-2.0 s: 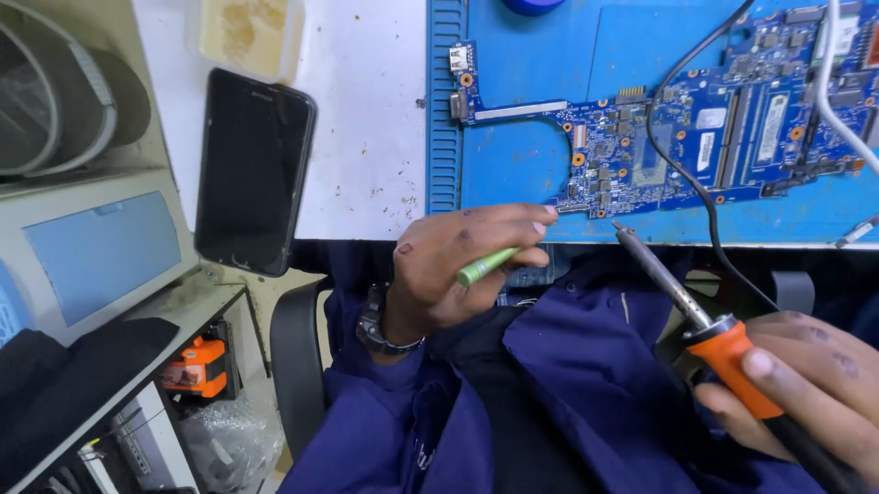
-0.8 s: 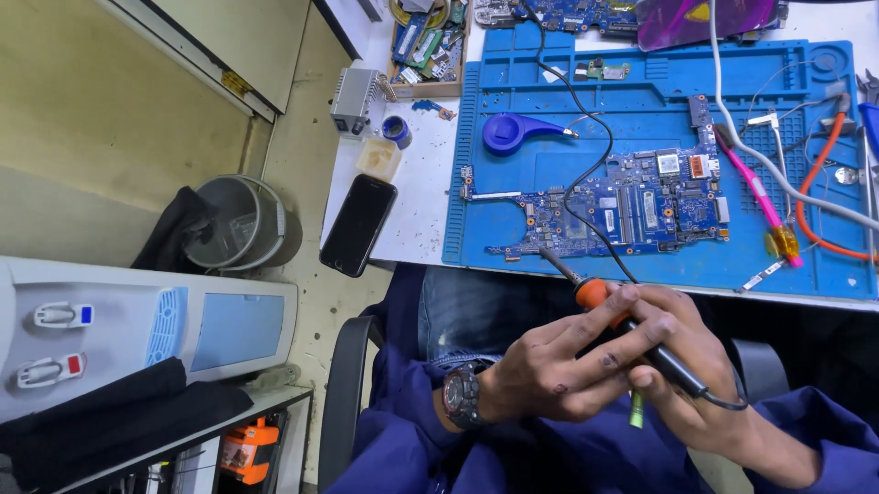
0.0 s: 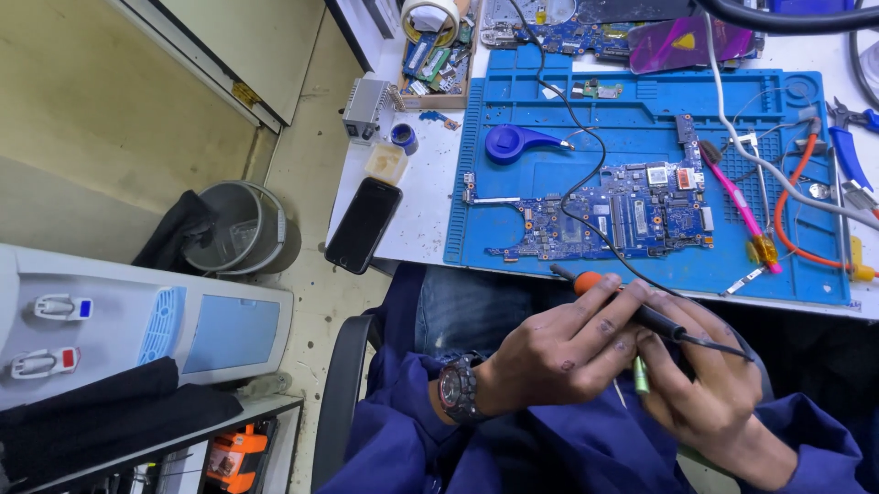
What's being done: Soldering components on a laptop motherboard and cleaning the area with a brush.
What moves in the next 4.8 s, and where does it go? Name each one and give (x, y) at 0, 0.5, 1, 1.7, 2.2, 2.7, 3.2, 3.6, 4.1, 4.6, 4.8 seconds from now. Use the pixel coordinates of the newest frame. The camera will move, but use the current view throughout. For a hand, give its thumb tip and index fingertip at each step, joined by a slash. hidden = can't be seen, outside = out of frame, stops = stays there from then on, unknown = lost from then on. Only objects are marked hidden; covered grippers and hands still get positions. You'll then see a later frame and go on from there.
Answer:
orange and black soldering iron: (611, 295) (500, 194) (457, 198) (428, 200) (419, 211) (425, 212) (436, 219) stops
green precision screwdriver: (639, 365) (747, 453) (690, 399) (620, 319) (588, 245) (576, 244) (580, 247) (579, 248) stops
left hand: (633, 340)/(637, 323) (469, 271)/(501, 240) unknown
right hand: (653, 370)/(643, 332) (716, 445)/(731, 409) (675, 400)/(681, 372) (613, 325)/(614, 312) (585, 246)/(591, 239) (571, 241)/(573, 246) (576, 243)/(576, 247) (575, 244)/(576, 248) (568, 242)/(570, 246) stops

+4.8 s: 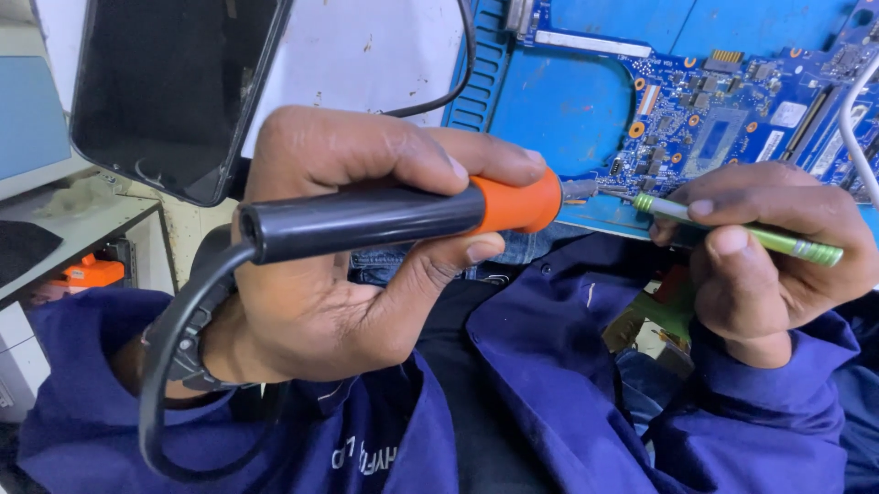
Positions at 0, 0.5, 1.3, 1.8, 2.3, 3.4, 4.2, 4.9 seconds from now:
orange and black soldering iron: (492, 206) (490, 204) (507, 251) (530, 272) (510, 261) (510, 263) (504, 259) (493, 271)
left hand: (490, 241)/(462, 178) (489, 242)/(462, 180) (511, 276)/(490, 277) (501, 278)/(483, 285) (509, 281)/(490, 271) (511, 280)/(479, 266) (509, 282)/(477, 266) (495, 284)/(448, 281)

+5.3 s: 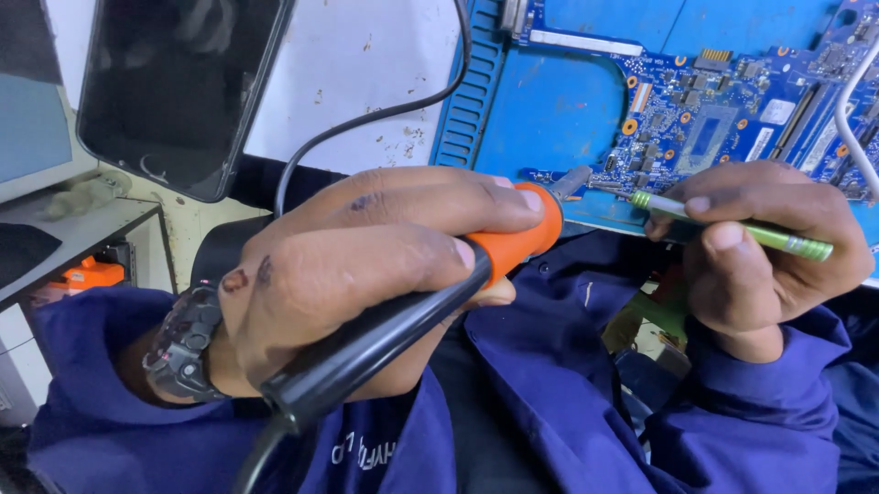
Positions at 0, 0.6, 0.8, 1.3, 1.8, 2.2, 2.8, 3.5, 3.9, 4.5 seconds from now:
orange and black soldering iron: (496, 254) (499, 258) (499, 259) (534, 303) (550, 310) (549, 313) (561, 329) (626, 476) outside outside
green precision screwdriver: (720, 222) (727, 228) (734, 228) (713, 227) (704, 230) (703, 228) (697, 203) outside outside outside
left hand: (480, 273)/(468, 250) (478, 275)/(472, 260) (502, 283)/(461, 267) (511, 317)/(501, 337) (539, 326)/(507, 358) (523, 341)/(501, 365) (524, 354)/(547, 403) outside outside (626, 349)/(650, 347)
right hand: (718, 224)/(705, 207) (725, 223)/(701, 218) (745, 227)/(720, 216) (728, 227)/(740, 212) (723, 224)/(726, 209) (721, 223)/(727, 209) (751, 233)/(772, 229) outside outside outside/(868, 174)

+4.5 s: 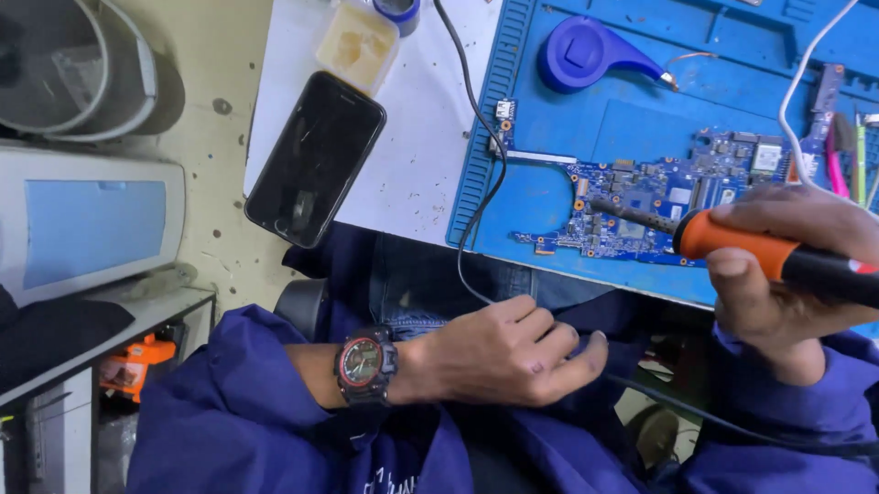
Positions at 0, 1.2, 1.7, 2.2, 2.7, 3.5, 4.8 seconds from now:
orange and black soldering iron: (749, 247) outside outside outside (740, 109) (696, 164) (669, 184)
left hand: (582, 339)/(600, 339) (578, 324)/(609, 375) (569, 272)/(574, 260) (576, 284)/(579, 271) (585, 364)/(582, 355) (552, 319)/(560, 304) (558, 297)/(554, 285)
right hand: (716, 249)/(714, 218) outside outside outside (703, 119)/(720, 110) (705, 130)/(682, 139) (680, 162)/(658, 156)

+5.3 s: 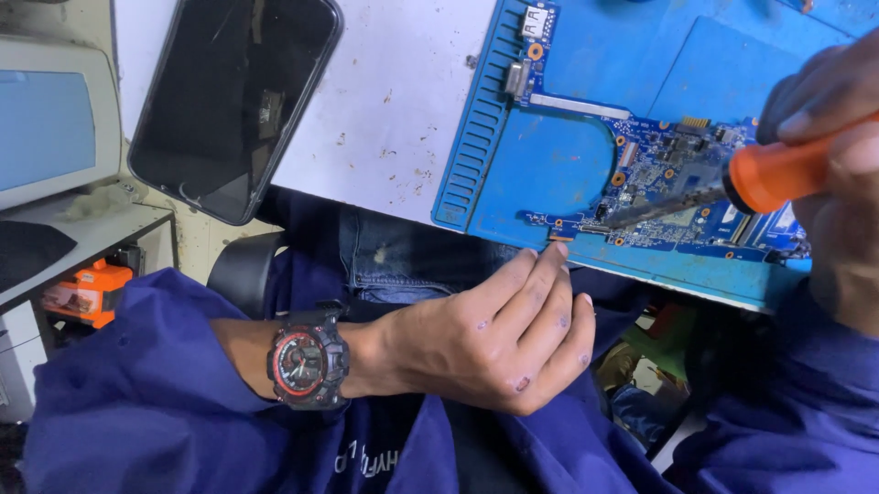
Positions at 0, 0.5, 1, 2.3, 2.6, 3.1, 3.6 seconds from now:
orange and black soldering iron: (797, 172) (794, 193) (782, 197) (791, 223) stops
left hand: (579, 327)/(579, 302) (564, 312)/(571, 290) stops
right hand: (828, 163)/(775, 135) (840, 179)/(785, 158) (831, 187)/(777, 162) (815, 227)/(788, 189) (813, 229)/(788, 191) (833, 227)/(793, 186) (832, 215)/(786, 182)

